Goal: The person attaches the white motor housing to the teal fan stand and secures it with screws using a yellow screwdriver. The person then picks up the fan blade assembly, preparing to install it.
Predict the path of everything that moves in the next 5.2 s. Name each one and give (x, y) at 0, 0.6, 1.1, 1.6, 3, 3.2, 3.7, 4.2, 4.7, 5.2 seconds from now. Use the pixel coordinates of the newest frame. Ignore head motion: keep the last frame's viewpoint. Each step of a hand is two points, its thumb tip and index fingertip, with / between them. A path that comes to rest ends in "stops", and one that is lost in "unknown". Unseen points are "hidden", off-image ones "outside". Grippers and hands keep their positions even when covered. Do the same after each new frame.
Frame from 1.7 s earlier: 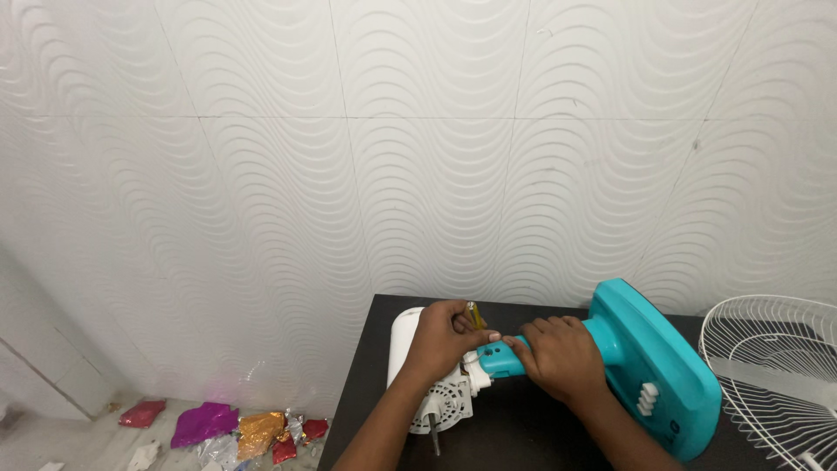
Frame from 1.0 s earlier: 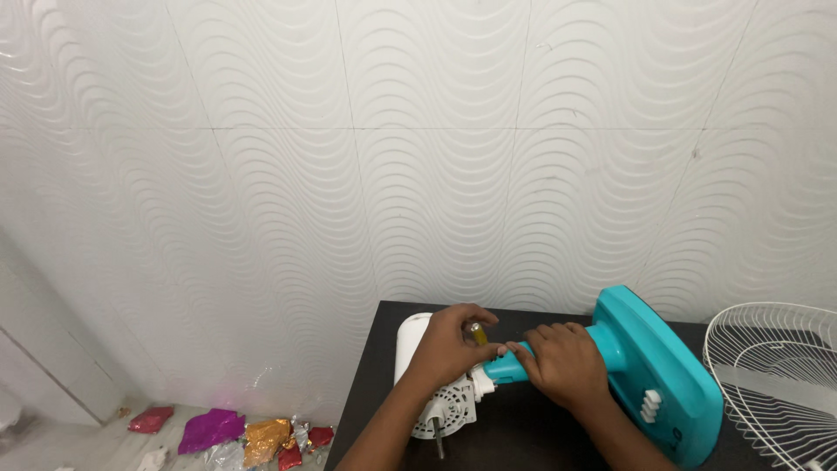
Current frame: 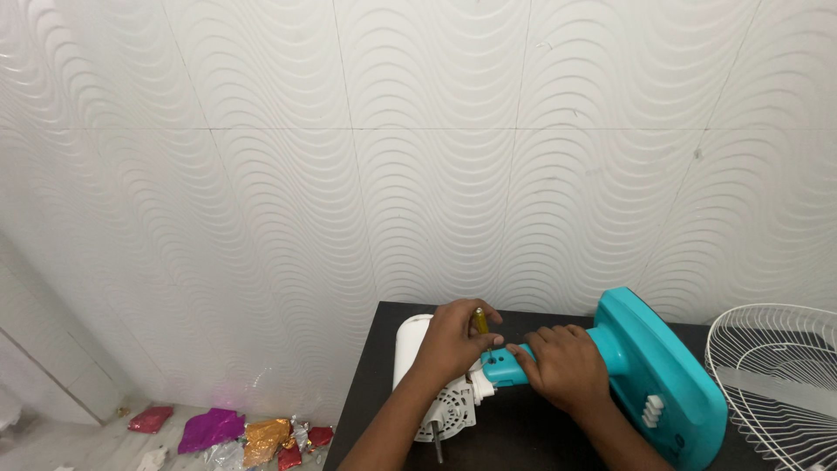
yellow screwdriver: (483, 326) (478, 322) (484, 334) (487, 334) (508, 327) (499, 323) (501, 322) (498, 319) (493, 321) (491, 320)
left hand: (505, 345)/(496, 323) (489, 336)/(497, 297) (500, 320)/(497, 290) (496, 319)/(483, 307) (528, 334)/(518, 318) (521, 334)/(503, 317) (512, 326)/(504, 310) (517, 325)/(499, 314) (512, 322)/(493, 313) (509, 318)/(487, 307)

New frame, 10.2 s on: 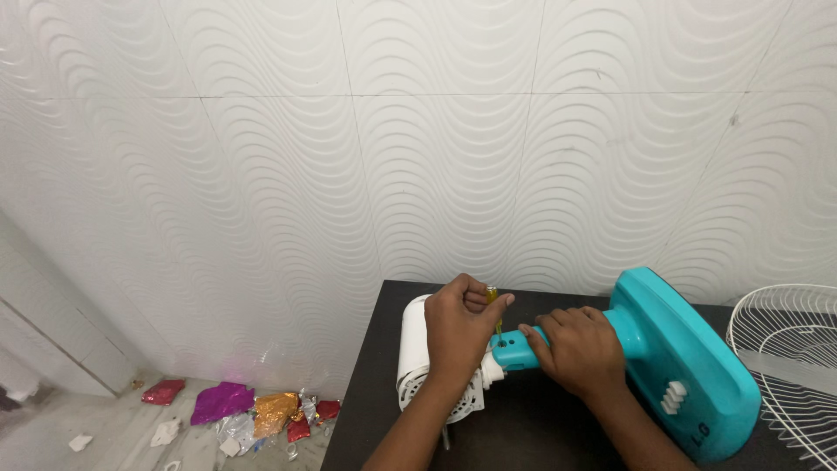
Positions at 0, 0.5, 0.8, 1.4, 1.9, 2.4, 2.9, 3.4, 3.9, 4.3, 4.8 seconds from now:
yellow screwdriver: (494, 307) (499, 305) (500, 304) (504, 313) (504, 319) (537, 320) (503, 309) (515, 297) (518, 301) (518, 308) (506, 315)
left hand: (512, 296)/(492, 298) (516, 299)/(498, 296) (515, 299)/(499, 291) (515, 308)/(510, 292) (510, 316)/(512, 302) (542, 331)/(550, 309) (515, 302)/(491, 293) (488, 277)/(488, 267) (517, 384)/(509, 277) (515, 388)/(512, 287) (517, 388)/(509, 296)
right hand: (523, 326)/(543, 329) (524, 328)/(545, 331) (523, 328)/(544, 332) (524, 327)/(544, 332) (526, 328)/(545, 331) (533, 326)/(546, 327) (518, 325)/(515, 302) (506, 316)/(512, 273) (510, 314)/(514, 276) (514, 315)/(516, 282) (510, 307)/(501, 274)

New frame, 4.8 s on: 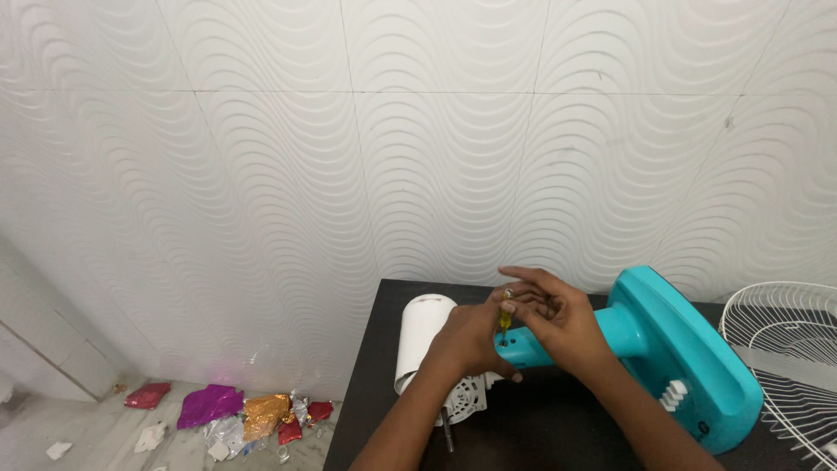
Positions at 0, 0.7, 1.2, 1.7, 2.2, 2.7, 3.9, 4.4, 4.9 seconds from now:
right hand: (510, 306)/(501, 273) (506, 305)/(499, 288) (500, 305)/(499, 295) (504, 300)/(504, 292) (499, 303)/(507, 295) (491, 305)/(505, 295) (504, 306)/(495, 287) (497, 303)/(496, 293) (491, 303)/(501, 293)

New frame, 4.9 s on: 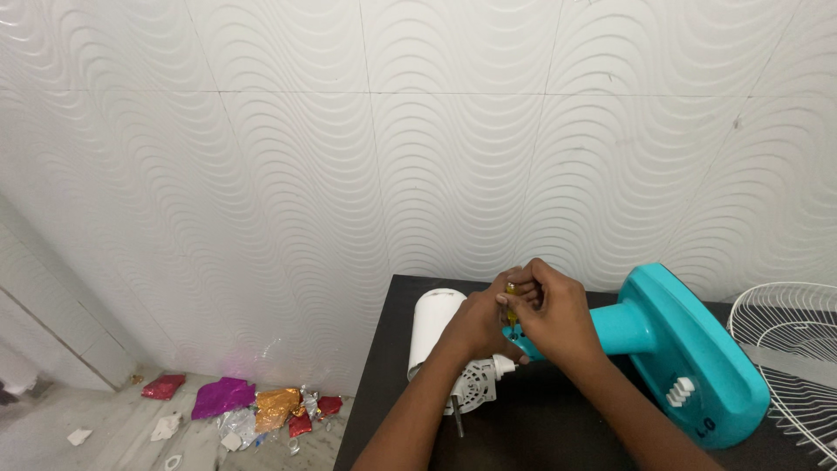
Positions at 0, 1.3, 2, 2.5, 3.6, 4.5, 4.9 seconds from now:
yellow screwdriver: (511, 307) (515, 303) (522, 307) (519, 307) (587, 344) (513, 345) (502, 348)
left hand: (526, 368)/(520, 275) (524, 367)/(512, 264) (523, 369)/(510, 264) (523, 367)/(511, 265) (522, 338)/(508, 271) (451, 366)/(429, 321) (455, 373)/(430, 321)
right hand: (501, 294)/(512, 284) (518, 294)/(505, 270) (526, 305)/(512, 287) (527, 300)/(515, 280) (576, 344)/(567, 323) (490, 347)/(497, 341) (493, 358)/(490, 352)

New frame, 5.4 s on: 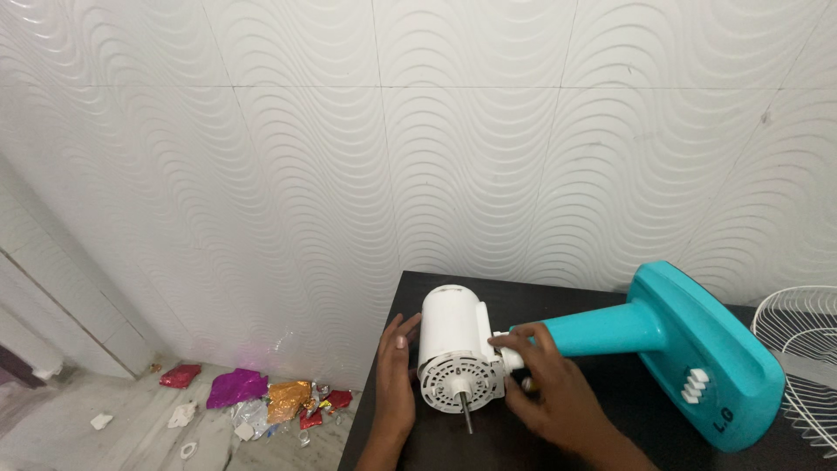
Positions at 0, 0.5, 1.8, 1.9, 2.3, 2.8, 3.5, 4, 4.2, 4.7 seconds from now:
yellow screwdriver: (528, 383) (528, 398) hidden hidden hidden hidden (523, 371) (519, 360) stops
white motor housing: (456, 347) (462, 353) (474, 345) (475, 343) (475, 342) (474, 343) (483, 343) (480, 337) stops
teal fan stand: (663, 335) (667, 336) (671, 314) (674, 314) (673, 310) (664, 305) (669, 308) stops
left hand: (400, 335)/(419, 317) (413, 336)/(417, 316) (443, 304)/(442, 294) (443, 305)/(439, 296) (469, 374)/(434, 291) (474, 383)/(435, 292) (470, 338)/(440, 314) (469, 377)/(439, 309) (480, 386)/(446, 303) (472, 371)/(445, 304)
right hand: (508, 390)/(495, 340) (461, 434)/(489, 342) (474, 415)/(497, 348) (474, 410)/(499, 346) (477, 412)/(501, 349) (479, 418)/(499, 332) (486, 400)/(493, 291) (484, 398)/(489, 287) stops

